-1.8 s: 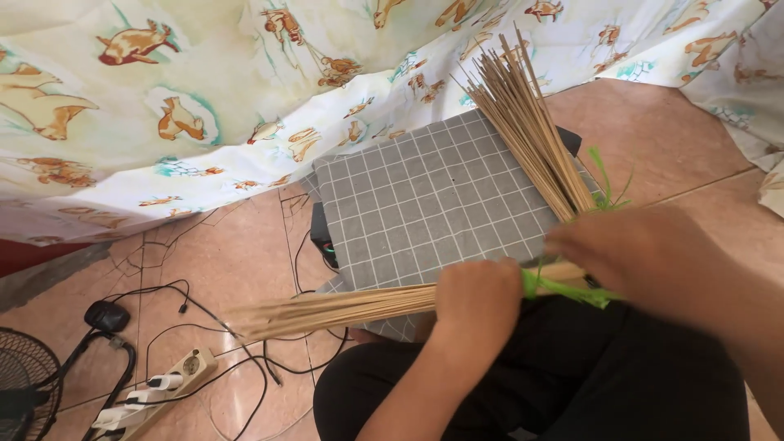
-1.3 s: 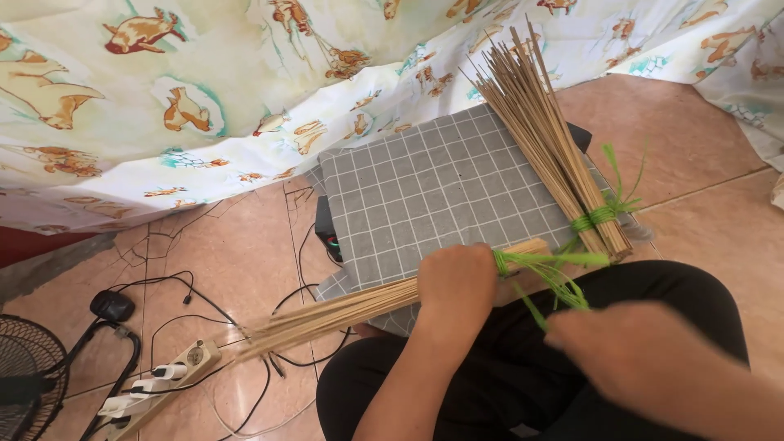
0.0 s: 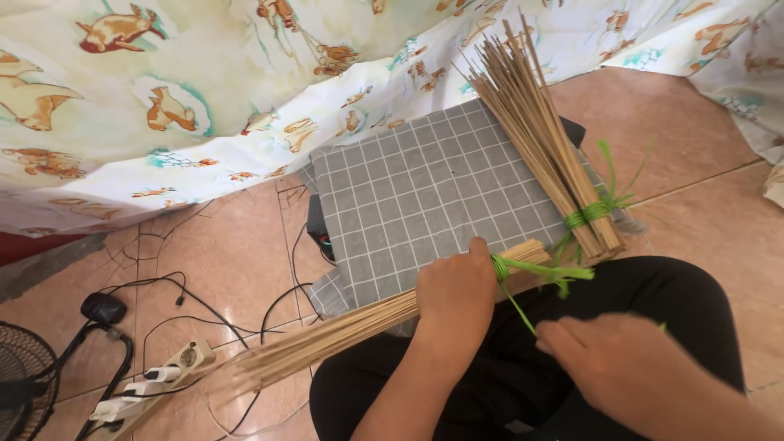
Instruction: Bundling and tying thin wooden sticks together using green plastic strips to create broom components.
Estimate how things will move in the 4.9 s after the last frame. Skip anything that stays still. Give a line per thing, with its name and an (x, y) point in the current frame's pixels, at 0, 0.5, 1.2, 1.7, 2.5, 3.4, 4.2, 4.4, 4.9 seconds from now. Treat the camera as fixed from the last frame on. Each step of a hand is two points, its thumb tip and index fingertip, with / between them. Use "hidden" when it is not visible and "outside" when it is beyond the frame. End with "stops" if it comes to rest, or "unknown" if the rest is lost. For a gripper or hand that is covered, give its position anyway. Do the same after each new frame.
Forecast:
bundle of thin wooden sticks: (380, 316) (454, 296) (486, 334) (481, 330) (474, 337) (483, 332) (490, 339) (488, 332) (479, 330)
green plastic strip: (507, 268) (508, 253) (512, 242) (476, 231) (472, 238) (478, 237) (486, 225) (521, 251) (494, 254)
left hand: (472, 275)/(470, 266) (540, 288)/(490, 236) (501, 220)/(514, 240) (469, 217)/(476, 220) (471, 230)/(472, 229) (448, 229)/(466, 240) (539, 261)/(528, 255) (515, 228)/(521, 218) (470, 222)/(479, 247)
right hand: (547, 356)/(552, 338) (513, 279)/(488, 271) (525, 238)/(523, 263) (497, 232)/(490, 256) (498, 237)/(489, 253) (575, 211)/(488, 225) (494, 249)/(479, 241) (489, 239)/(475, 241) (491, 249)/(479, 240)

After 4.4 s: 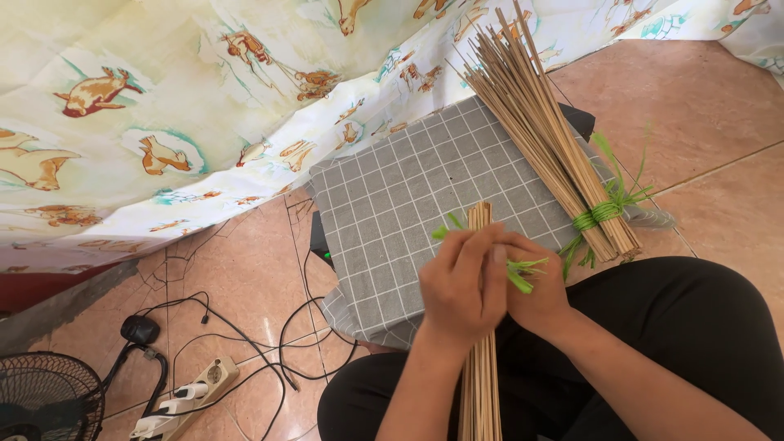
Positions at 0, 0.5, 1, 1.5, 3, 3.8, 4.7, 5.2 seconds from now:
bundle of thin wooden sticks: (480, 355) (477, 348) (499, 348) (487, 350) (483, 351) (485, 349) (480, 347) (475, 350)
green plastic strip: (512, 266) (489, 266) (523, 248) (511, 238) (503, 252) (503, 236) (483, 246) (478, 243)
left hand: (497, 247)/(505, 235) (463, 233)/(474, 259) (498, 251)/(518, 255) (496, 255)/(502, 249) (485, 253)/(493, 251) (483, 249)/(490, 239) (478, 262)/(486, 261) (474, 246)/(484, 253)
right hand: (483, 252)/(469, 253) (486, 261)/(472, 253) (519, 225)/(512, 220) (513, 219)/(508, 233) (490, 249)/(486, 244) (498, 228)/(491, 230) (492, 244)/(493, 250) (471, 263)/(481, 249)

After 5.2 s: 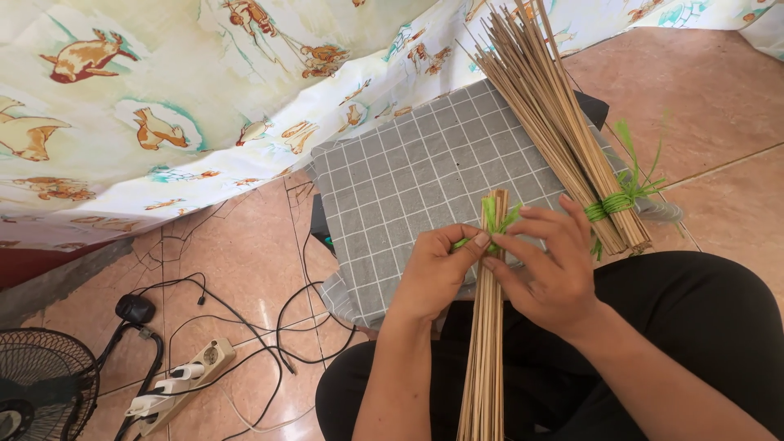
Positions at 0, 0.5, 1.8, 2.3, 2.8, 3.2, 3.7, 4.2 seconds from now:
bundle of thin wooden sticks: (486, 341) (492, 340) (467, 337) (473, 338) stops
left hand: (488, 235)/(497, 243) (493, 245)/(502, 244) (471, 234)/(471, 228) (475, 231)/(481, 236) (479, 233)/(486, 240) (480, 230)/(488, 235) (469, 228)/(477, 233) (477, 232)/(484, 236)
right hand: (484, 252)/(495, 238) (513, 237)/(515, 238) (557, 248)/(543, 215) (514, 243)/(507, 241) (502, 242)/(491, 229) (554, 220)/(547, 184) (517, 235)/(514, 230) (484, 246)/(481, 206)

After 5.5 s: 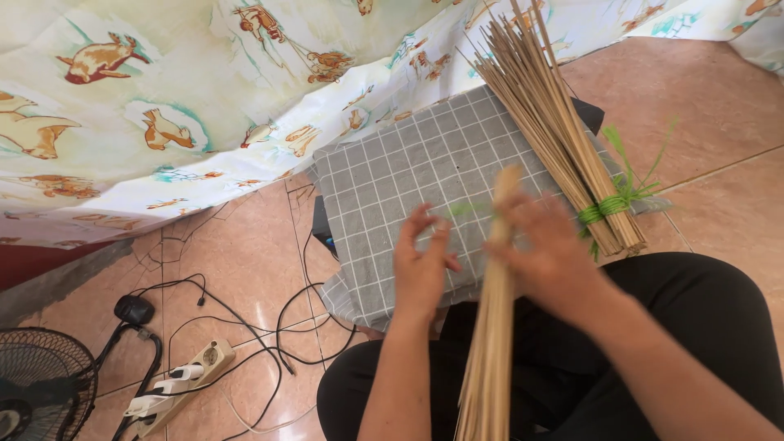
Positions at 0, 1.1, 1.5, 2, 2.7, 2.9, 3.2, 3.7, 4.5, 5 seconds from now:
bundle of thin wooden sticks: (492, 325) (428, 150) (366, 233) (381, 227) (366, 202) (415, 223) (359, 190) (319, 152) (305, 180) (350, 182)
green plastic strip: (480, 209) (394, 287) (247, 297) (275, 296) (280, 293) (299, 273) (362, 295) (452, 288) (466, 261) (471, 279)
left hand: (441, 224)/(426, 207) (374, 249)/(369, 215) (313, 275)/(309, 268) (336, 274)/(329, 259) (339, 249)/(334, 235) (363, 259)/(363, 238) (345, 262)/(330, 252) (436, 219)/(430, 194) (428, 207)/(421, 196) (435, 210)/(434, 201)
right hand: (495, 250)/(489, 251) (591, 223)/(612, 177) (593, 226)/(596, 180) (594, 228)/(596, 182) (597, 224)/(594, 184) (595, 225)/(593, 186) (583, 228)/(605, 176) (575, 235)/(579, 202) (482, 286)/(478, 287) (480, 275)/(477, 272)

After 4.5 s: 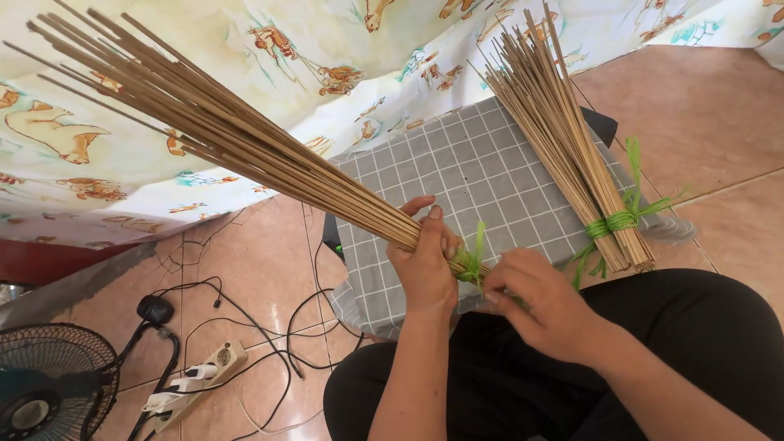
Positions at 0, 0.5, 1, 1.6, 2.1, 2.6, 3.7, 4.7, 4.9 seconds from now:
bundle of thin wooden sticks: (316, 184) (347, 191) (351, 209) (334, 215) (319, 218) (318, 208) (399, 223) (369, 239) (378, 234)
green plastic strip: (472, 266) (477, 284) (486, 286) (479, 285) (501, 277) (499, 271) (553, 184) stops
left hand: (435, 212)/(429, 200) (443, 215)/(442, 206) (432, 215)/(434, 203) (418, 211)/(418, 203) (441, 217)/(454, 210) (443, 210)/(446, 211) (465, 222)/(476, 247) (411, 239)/(382, 226) (401, 248)/(387, 231)
right hand: (488, 292)/(484, 293) (487, 280)/(483, 278) (526, 266)/(534, 304) (557, 301)/(494, 259) (538, 218)/(483, 232) (470, 308)/(487, 236) (473, 308)/(478, 238) (423, 300)/(429, 252) (430, 289)/(429, 255)

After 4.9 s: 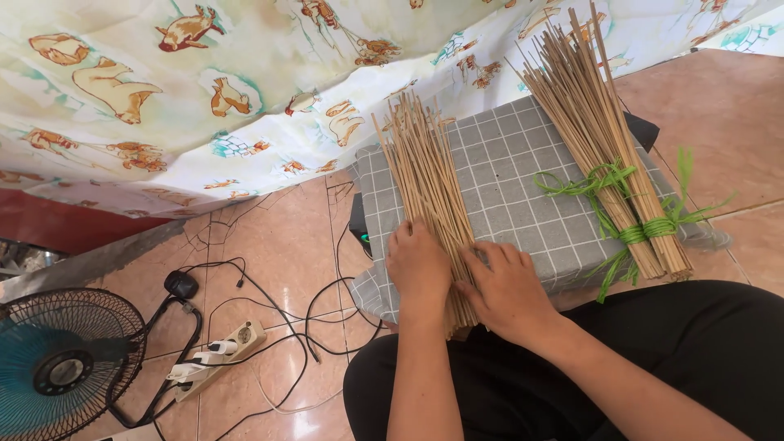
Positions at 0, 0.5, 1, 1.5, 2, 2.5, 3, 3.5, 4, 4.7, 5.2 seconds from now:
bundle of thin wooden sticks: (431, 211) (437, 209) (439, 202) (459, 198) (451, 192) stops
bundle of thin wooden sticks with green tie: (625, 147) (625, 147) (625, 147) (625, 147) (631, 139) (658, 158) (496, 218) (387, 208) (378, 192) (377, 198) (369, 205)
left hand: (432, 238)/(418, 220) (437, 235)/(415, 216) (452, 231)/(437, 203) (494, 228)/(450, 196) (476, 238)/(458, 204) (512, 222)/(482, 188) (512, 217)/(537, 192) (491, 208)/(492, 203) (450, 199)/(460, 203) (437, 199)/(456, 220) (420, 197)/(443, 221)
right hand: (460, 280)/(461, 247) (464, 274)/(469, 248) (476, 268)/(471, 242) (614, 219)/(615, 192) (649, 212)/(674, 178) (712, 234)/(722, 192) (578, 259)/(540, 246) (616, 253)/(595, 210) (543, 318)/(518, 312) (532, 268)/(531, 264) (543, 265)/(536, 262)

